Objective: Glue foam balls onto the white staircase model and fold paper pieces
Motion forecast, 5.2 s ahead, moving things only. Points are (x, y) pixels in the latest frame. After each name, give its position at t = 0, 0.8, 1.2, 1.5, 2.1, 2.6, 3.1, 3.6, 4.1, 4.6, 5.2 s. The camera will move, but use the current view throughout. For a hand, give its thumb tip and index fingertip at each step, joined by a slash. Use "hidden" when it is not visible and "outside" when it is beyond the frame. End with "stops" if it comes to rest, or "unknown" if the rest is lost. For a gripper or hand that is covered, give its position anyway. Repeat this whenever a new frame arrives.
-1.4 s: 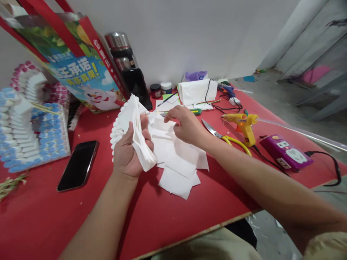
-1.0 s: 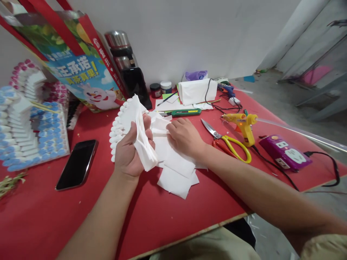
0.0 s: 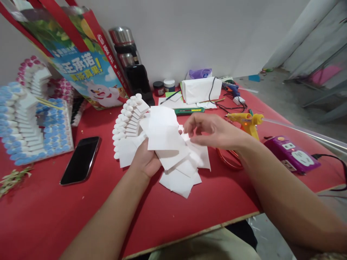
stack of white paper sheets: (170, 150) (173, 146) (175, 152) (174, 152) (177, 149) (177, 149) (140, 135) (148, 135) (160, 138) (166, 142) (179, 146)
white paper sheet: (162, 129) (203, 108) (175, 141) (177, 145) (179, 146) (178, 146) hidden hidden hidden hidden hidden
white paper sheet: (188, 165) (188, 165) (188, 165) (188, 165) (188, 165) (188, 165) (188, 165) (180, 161) (185, 145) (186, 119) (195, 119)
left hand: (166, 132)/(173, 125) (169, 130)/(175, 128) (167, 128)/(179, 135) (166, 129)/(180, 130) (174, 133)/(186, 130) (161, 126)/(182, 127) (141, 123)/(147, 111) (147, 125)/(154, 112) (160, 126)/(171, 122) (163, 128)/(170, 123) (168, 130)/(178, 127)
right hand: (191, 140)/(189, 135) (200, 113)/(203, 114) (172, 142)/(171, 140) (170, 142)/(171, 134) (182, 130)/(188, 131) (183, 129)/(188, 131) (187, 164)/(179, 150) (181, 169)/(168, 157) (194, 141)/(184, 135) (199, 103)/(190, 101) (198, 122)/(191, 102)

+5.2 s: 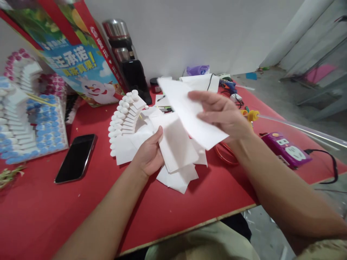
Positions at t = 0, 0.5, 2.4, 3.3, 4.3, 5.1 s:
stack of white paper sheets: (176, 143) (171, 146) (161, 135) (176, 147) (141, 133) (167, 139)
white paper sheet: (191, 114) (174, 139) hidden hidden hidden hidden
white paper sheet: hidden hidden (207, 103) (177, 144) hidden hidden
white paper sheet: hidden hidden hidden hidden (173, 140) (184, 118)
left hand: (165, 127)/(175, 124) (160, 123)/(177, 122) (158, 125)/(162, 117) (158, 122)/(181, 123) (143, 122)/(150, 109) (165, 127)/(171, 120)
right hand: (194, 118)/(187, 97) (181, 139)/(170, 126) (213, 89)/(216, 89) (181, 122)/(180, 121) (180, 143)/(182, 132) (187, 116)/(192, 109)

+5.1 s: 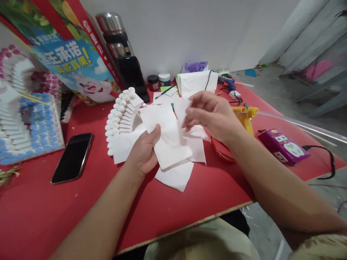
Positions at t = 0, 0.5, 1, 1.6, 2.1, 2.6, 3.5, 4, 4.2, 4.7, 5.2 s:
stack of white paper sheets: (165, 137) (168, 140) (166, 138) (175, 145) (176, 143) (151, 126) (157, 129) (167, 142) (164, 142) (168, 138) (168, 144)
white paper sheet: (182, 116) (192, 114) (202, 112) (178, 140) (177, 141) hidden hidden hidden hidden hidden hidden
white paper sheet: (196, 150) (196, 150) (196, 150) (196, 150) (196, 150) (195, 151) (203, 109) (183, 130) (180, 128) (198, 110) (176, 137)
left hand: (163, 125)/(169, 118) (164, 126)/(172, 121) (162, 127)/(169, 123) (167, 124)/(180, 121) (174, 131)/(177, 122) (144, 118)/(149, 106) (151, 120)/(157, 111) (163, 129)/(169, 124) (161, 128)/(167, 121) (165, 128)/(170, 122) (165, 127)/(177, 124)

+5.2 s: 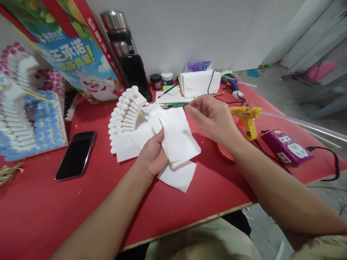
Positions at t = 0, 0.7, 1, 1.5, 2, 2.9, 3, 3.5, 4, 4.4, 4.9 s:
stack of white paper sheets: (170, 143) (179, 143) (179, 143) (158, 124) (158, 125) (158, 125) (162, 129) (170, 141) (171, 141) (170, 140) (179, 147)
white paper sheet: (178, 176) (178, 176) (178, 176) (178, 176) (185, 180) (208, 111) (226, 88) (172, 134) (172, 135) (170, 134) hidden
left hand: (168, 126)/(180, 123) (166, 124)/(184, 124) (160, 120)/(182, 122) (145, 115)/(157, 106) (147, 117)/(158, 106) (146, 117)/(158, 109) (154, 119)/(163, 114) (161, 125)/(179, 128) (158, 125)/(180, 126) (168, 129)/(184, 129) (173, 133)/(181, 132)
right hand: (186, 108)/(189, 111) (183, 124)/(188, 123) (184, 124)/(188, 123) (193, 161)/(181, 156) (183, 169)/(181, 177) (215, 103)/(214, 98) (233, 83)/(237, 77) (177, 146)/(170, 147) (172, 145)/(169, 149) (168, 164)/(171, 157) (170, 114)/(162, 116)

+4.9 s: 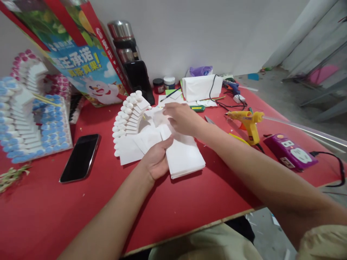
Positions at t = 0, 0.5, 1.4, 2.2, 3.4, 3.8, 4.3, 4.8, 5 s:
stack of white paper sheets: (182, 150) (175, 144) (177, 145) (177, 146) (88, 126) (162, 137) (168, 141) (176, 146) (179, 150)
white paper sheet: (162, 119) (176, 118) (193, 120) (180, 141) hidden hidden hidden hidden hidden
white paper sheet: hidden hidden hidden hidden (184, 133) (190, 132) (193, 131) (201, 123) (180, 139)
left hand: (176, 137)/(184, 136) (166, 128)/(178, 126) (169, 128)/(181, 126) (177, 131)/(181, 124) (117, 106)/(128, 91) (167, 128)/(166, 120) (178, 141)/(170, 130) (178, 141)/(182, 135) (173, 136)/(183, 135)
right hand: (173, 117)/(166, 119) (187, 120)/(193, 122) (196, 119)/(193, 105) (184, 139)/(177, 125) (191, 145)/(187, 139) (201, 122)/(198, 121) (189, 141)/(194, 129) (208, 110)/(209, 109) (184, 140)/(180, 143)

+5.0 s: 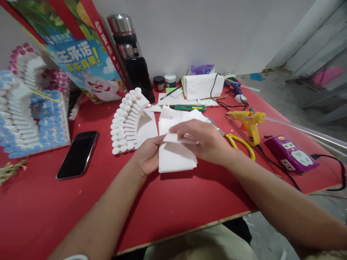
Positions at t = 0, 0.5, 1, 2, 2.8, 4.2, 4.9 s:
stack of white paper sheets: (177, 149) (174, 147) (175, 147) (180, 152) (181, 146) (162, 133) (161, 133)
white paper sheet: (178, 139) (175, 141) (179, 138) (181, 140) (185, 135) hidden hidden
white paper sheet: hidden hidden hidden hidden hidden (192, 126) (186, 133)
left hand: (172, 136)/(181, 134) (164, 129)/(180, 132) (166, 128)/(175, 126) (174, 135)/(182, 128) (176, 130)/(184, 126) (162, 127)/(164, 117) (161, 127)/(164, 117)
right hand: (183, 139)/(178, 142) (179, 151)/(168, 150) (194, 131)/(181, 137) (199, 118)/(194, 112) (187, 124)/(195, 125) (204, 117)/(205, 117) (189, 137)/(191, 132)

